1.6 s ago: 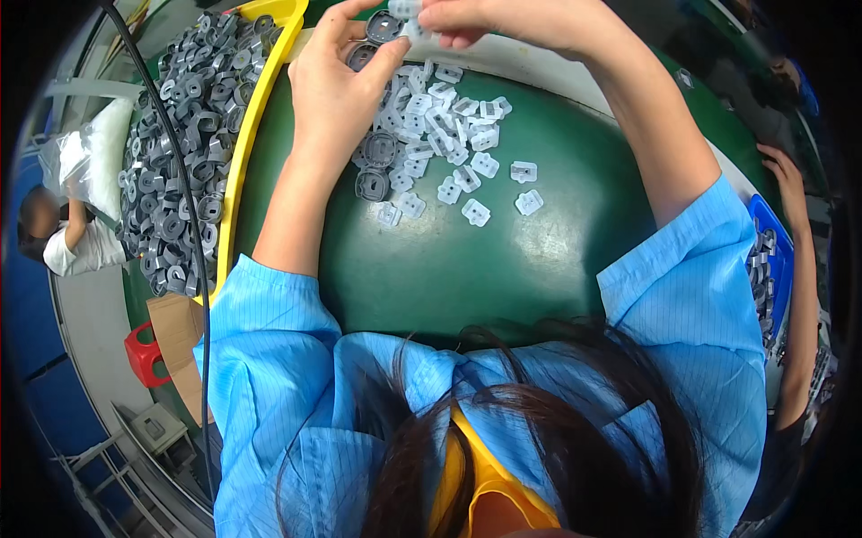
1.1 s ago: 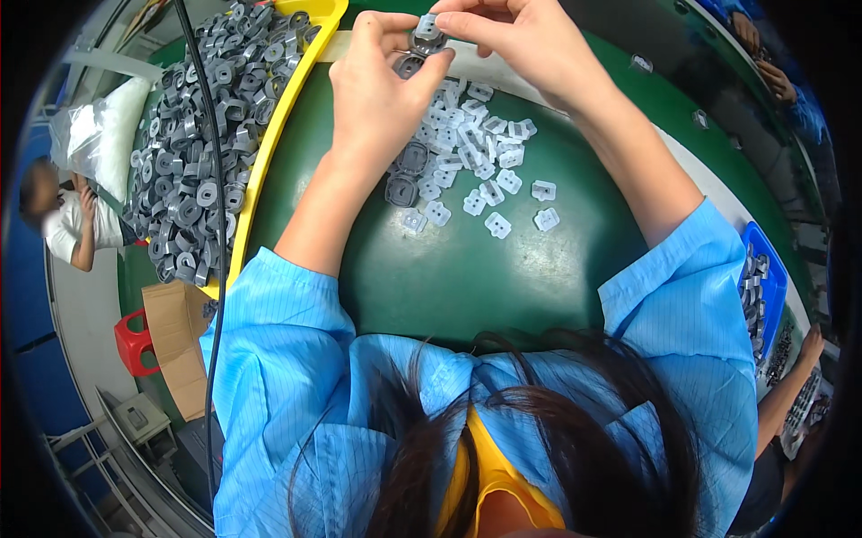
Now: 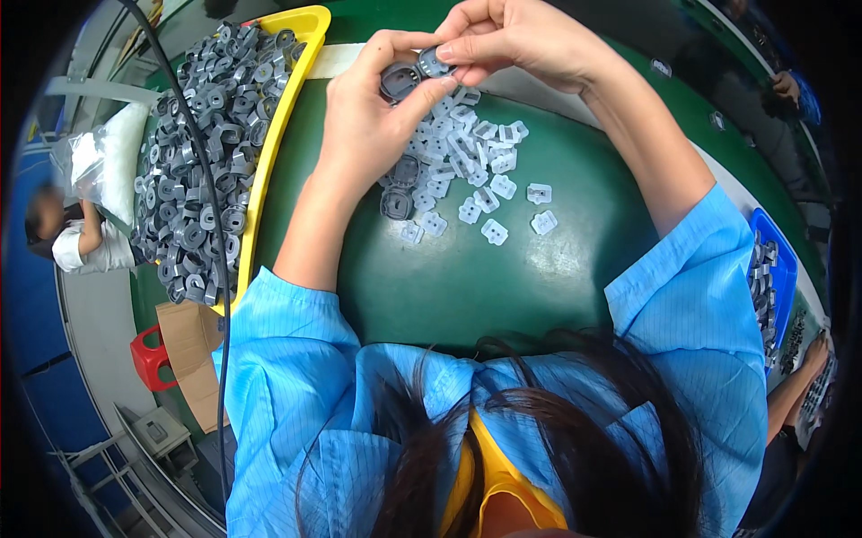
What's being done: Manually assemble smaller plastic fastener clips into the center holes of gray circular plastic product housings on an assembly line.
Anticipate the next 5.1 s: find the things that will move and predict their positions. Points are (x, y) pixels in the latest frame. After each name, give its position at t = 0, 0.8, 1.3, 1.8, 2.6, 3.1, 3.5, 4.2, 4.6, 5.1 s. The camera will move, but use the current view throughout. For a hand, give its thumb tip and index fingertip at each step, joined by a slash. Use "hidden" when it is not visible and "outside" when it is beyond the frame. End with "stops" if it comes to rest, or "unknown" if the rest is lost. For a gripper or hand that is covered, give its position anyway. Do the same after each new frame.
gray round housing: (432, 63) (428, 59) (431, 54) (490, 24) hidden hidden hidden hidden hidden (636, 50)
gray round housing: (399, 82) (399, 86) (391, 71) (392, 49) (416, 54) (408, 69) (442, 79) (474, 31) (500, 18) (604, 50)
gray round housing: (396, 204) (396, 204) (396, 204) (396, 204) (396, 204) (396, 204) (396, 204) (423, 198) (440, 194) (391, 75)
white plastic clip: hidden hidden hidden hidden (440, 54) (425, 57) (448, 73) hidden hidden hidden
left hand: (453, 84)/(435, 45) (451, 77)/(422, 43) (449, 76)/(431, 29) (364, 50)/(371, 33) (432, 72)/(406, 36) (439, 71)/(416, 39) (445, 87)/(442, 39) (380, 188)/(426, 174) (410, 206)/(434, 178) (406, 101)/(379, 72)
right hand: (441, 57)/(436, 57) (431, 54)/(430, 57) (439, 57)/(440, 39) (476, 16)/(477, 8) (446, 56)/(443, 57) (432, 49)/(441, 39) (455, 69)/(452, 65) (474, 18)/(477, 14) (486, 6)/(489, 3) (467, 87)/(447, 77)

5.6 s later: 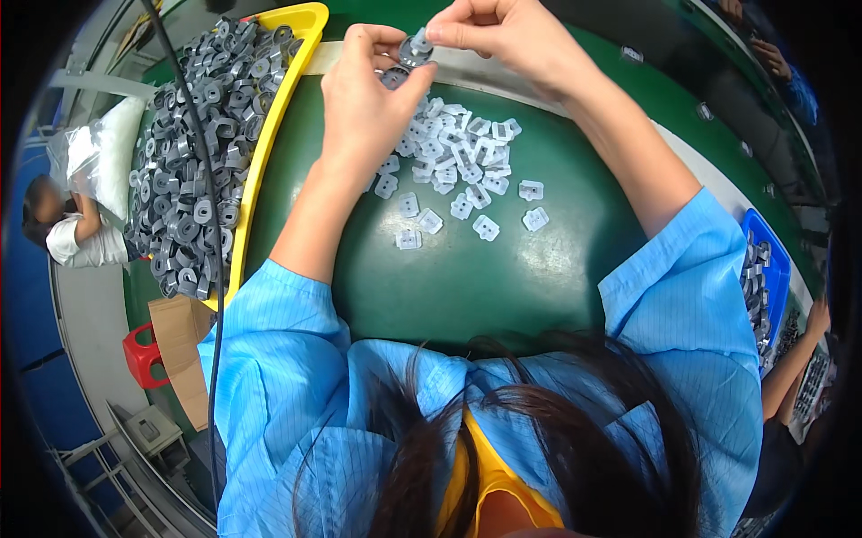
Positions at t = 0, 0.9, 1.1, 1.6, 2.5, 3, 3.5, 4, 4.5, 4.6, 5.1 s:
gray round housing: (415, 51) (426, 61) (424, 56) (502, 11) (599, 38) stops
gray round housing: (393, 78) (397, 77) (392, 80) (345, 56) (379, 54) (395, 63) (394, 73) (390, 66) (481, 7) (484, 9) (555, 27)
white plastic clip: (422, 39) (429, 59) hidden hidden hidden hidden hidden hidden hidden hidden hidden
white plastic clip: hidden hidden hidden hidden (393, 46) (411, 52) (420, 64) hidden hidden hidden hidden
left hand: (430, 67)/(392, 39) (441, 77)/(426, 42) (427, 73)/(409, 32) (362, 60)/(360, 35) (418, 59)/(381, 39) (422, 63)/(395, 40) (438, 74)/(410, 45) (452, 73)/(409, 37) (329, 45)/(281, 35) (338, 42)/(291, 28) (309, 40)/(299, 27)
right hand: (429, 44)/(432, 48) (443, 61)/(445, 46) (428, 61)/(425, 35) (496, 11)/outside (400, 44)/(408, 46) (410, 49)/(411, 55) (418, 56)/(412, 54) (425, 63)/(414, 41) (489, 6)/outside (485, 3)/outside (423, 75)/(407, 73)

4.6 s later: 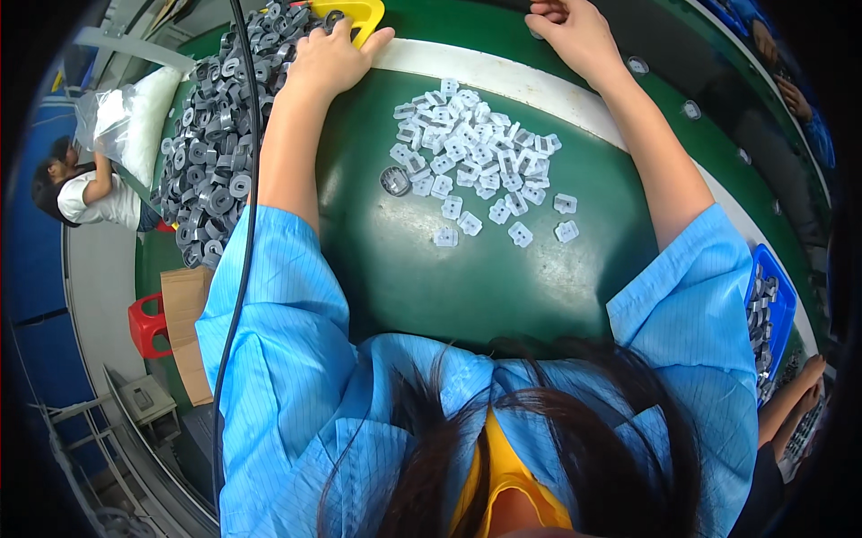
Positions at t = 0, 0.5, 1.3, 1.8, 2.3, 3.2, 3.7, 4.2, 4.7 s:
gray round housing: (537, 27) (691, 119) stops
gray round housing: hidden hidden (433, 46) (454, 45) (474, 59) hidden hidden hidden hidden
gray round housing: hidden hidden hidden (418, 57) (435, 64) (410, 51) (445, 43) (426, 55) (450, 66)
gray round housing: hidden hidden hidden hidden (413, 85) (403, 86) (414, 67) (401, 84) hidden
white plastic clip: hidden (455, 86) (471, 47) (450, 42) (471, 57) hidden hidden hidden hidden
white plastic clip: hidden hidden hidden hidden hidden hidden (504, 76) (507, 73) (469, 53)
left hand: (388, 38)/(341, 18) (364, 33)/(355, 19) (425, 45)/(414, 25) (458, 62)/(443, 28) (465, 76)/(453, 38) (424, 57)/(415, 39) (429, 35)/(439, 28) (421, 54)/(423, 36) (466, 80)/(457, 43)
right hand: (534, 19)/(536, 2) (471, 82)/(456, 78) (472, 49)/(475, 54) (454, 43)/(455, 54) (474, 60)/(474, 57) (537, 24)/(546, 10) (506, 55)/(516, 65) (509, 77)/(510, 66) (469, 48)/(466, 53)

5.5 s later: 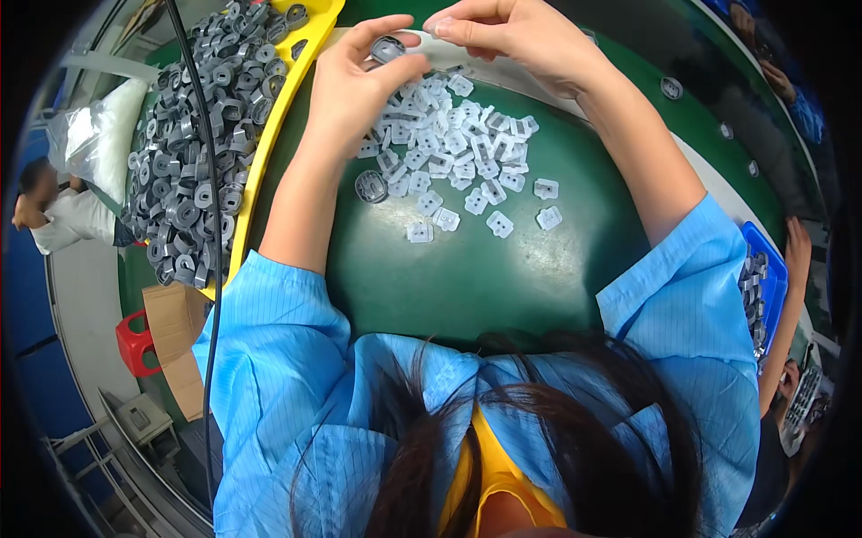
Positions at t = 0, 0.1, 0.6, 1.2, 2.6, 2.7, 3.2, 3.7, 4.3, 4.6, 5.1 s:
gray round housing: (387, 51) (390, 47) (411, 44) (414, 37) (508, 12) (510, 7) hidden hidden (410, 40) (417, 42) (428, 51)
gray round housing: hidden hidden hidden (383, 70) (364, 66) (400, 58) (558, 48) (362, 44) (384, 64) (396, 64) (407, 74)
white plastic clip: (442, 24) (427, 32) (422, 34) (416, 38) (449, 60) (449, 60) (449, 60) (449, 60) (427, 43) (414, 33) (427, 48)
left hand: (417, 58)/(402, 20) (416, 64)/(404, 22) (430, 60)/(412, 22) (392, 24)/(412, 24) (388, 37)/(391, 22) (416, 38)/(415, 23) (553, 51)/(541, 32) (361, 39)/(366, 24) (425, 57)/(394, 26) (436, 49)/(398, 22) (447, 57)/(419, 29)
right hand: (435, 27)/(432, 40) (426, 42)/(423, 52) (434, 30)/(444, 31) (429, 32)/(435, 24) (512, 10)/(517, 3) (509, 3)/outside outside (459, 45)/(451, 38) (435, 38)/(428, 35) (425, 29)/(427, 35) (428, 45)/(428, 46)

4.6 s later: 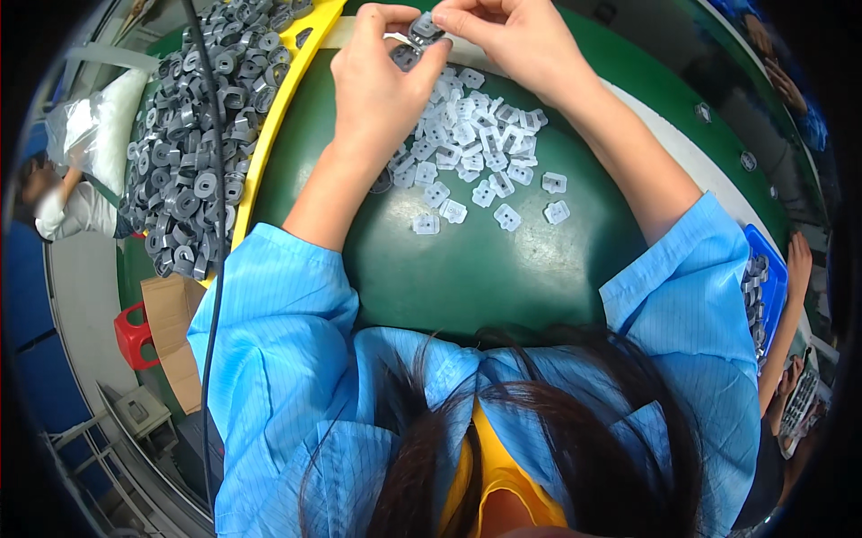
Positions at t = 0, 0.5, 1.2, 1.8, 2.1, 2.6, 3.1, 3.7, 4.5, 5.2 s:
gray round housing: (426, 35) (437, 44) (442, 36) hidden hidden hidden (632, 45) stops
gray round housing: (404, 56) (413, 69) (393, 51) (380, 41) (411, 34) (418, 36) (431, 42) (440, 34) outside (567, 4)
white plastic clip: (424, 26) (437, 41) hidden hidden hidden hidden hidden hidden hidden hidden
white plastic clip: hidden hidden hidden hidden (457, 63) (460, 38) (436, 37) (453, 33) hidden hidden
left hand: (445, 43)/(407, 15) (456, 51)/(429, 21) (408, 37)/(428, 16) (384, 49)/(372, 34) (409, 35)/(397, 17) (434, 53)/(410, 24) (450, 52)/(435, 20) (471, 67)/(461, 17) (340, 69)/(293, 39) (316, 39)/(285, 42)
right hand: (435, 22)/(436, 28) (437, 38)/(436, 39) (436, 43)/(439, 26) (494, 27)/(506, 23) (467, 57)/(465, 49) (452, 42)/(465, 47) (442, 33)/(451, 31) (459, 38)/(460, 26) outside (497, 39)/(502, 41)

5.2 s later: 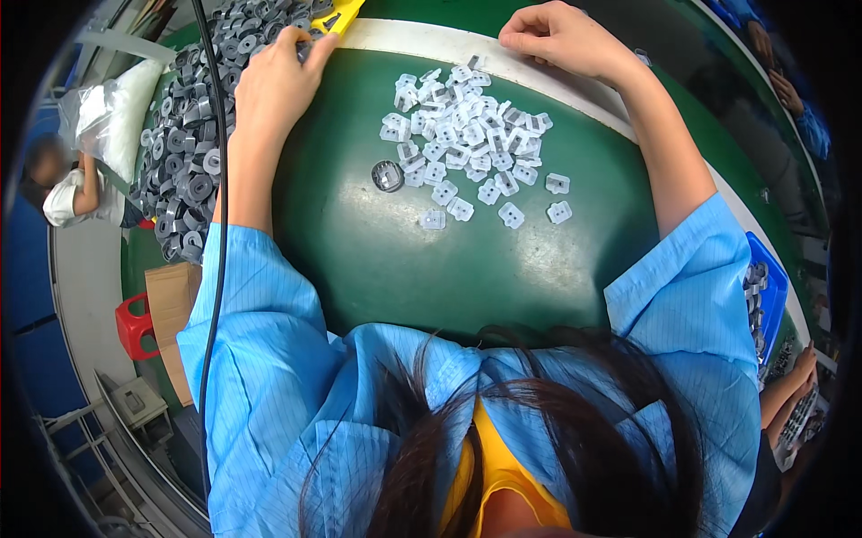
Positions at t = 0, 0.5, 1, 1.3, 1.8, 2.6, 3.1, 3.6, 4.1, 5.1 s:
gray round housing: (572, 12) (597, 26) stops
gray round housing: hidden (407, 25) (434, 40) (451, 43) (446, 29) (456, 37) (443, 36) (452, 36) (458, 42) (481, 55)
bunch of gray housings: hidden (379, 37) (402, 50) (411, 54) (415, 46) (425, 52) (418, 51) (423, 51) (431, 55) (438, 66)
white plastic clip: hidden (465, 72) (464, 24) (455, 25) (450, 28) (457, 36) (445, 35) (452, 35) (459, 41) (482, 53)
left hand: (332, 39)/(301, 40) (428, 33)/(407, 15) (444, 49)/(429, 31) (461, 56)/(446, 33) (465, 52)/(432, 20) (464, 55)/(448, 19) (457, 49)/(432, 21) (467, 51)/(439, 19) (467, 51)/(450, 19) (484, 75)/(483, 33)
right hand: (506, 45)/(512, 47) (473, 63)/(479, 53) (471, 28)/(469, 34) (462, 23)/(463, 28) (455, 28)/(457, 34) (458, 31)/(459, 25) (446, 36)/(457, 38) (460, 39)/(465, 40) (459, 36)/(456, 35) (483, 52)/(476, 47)

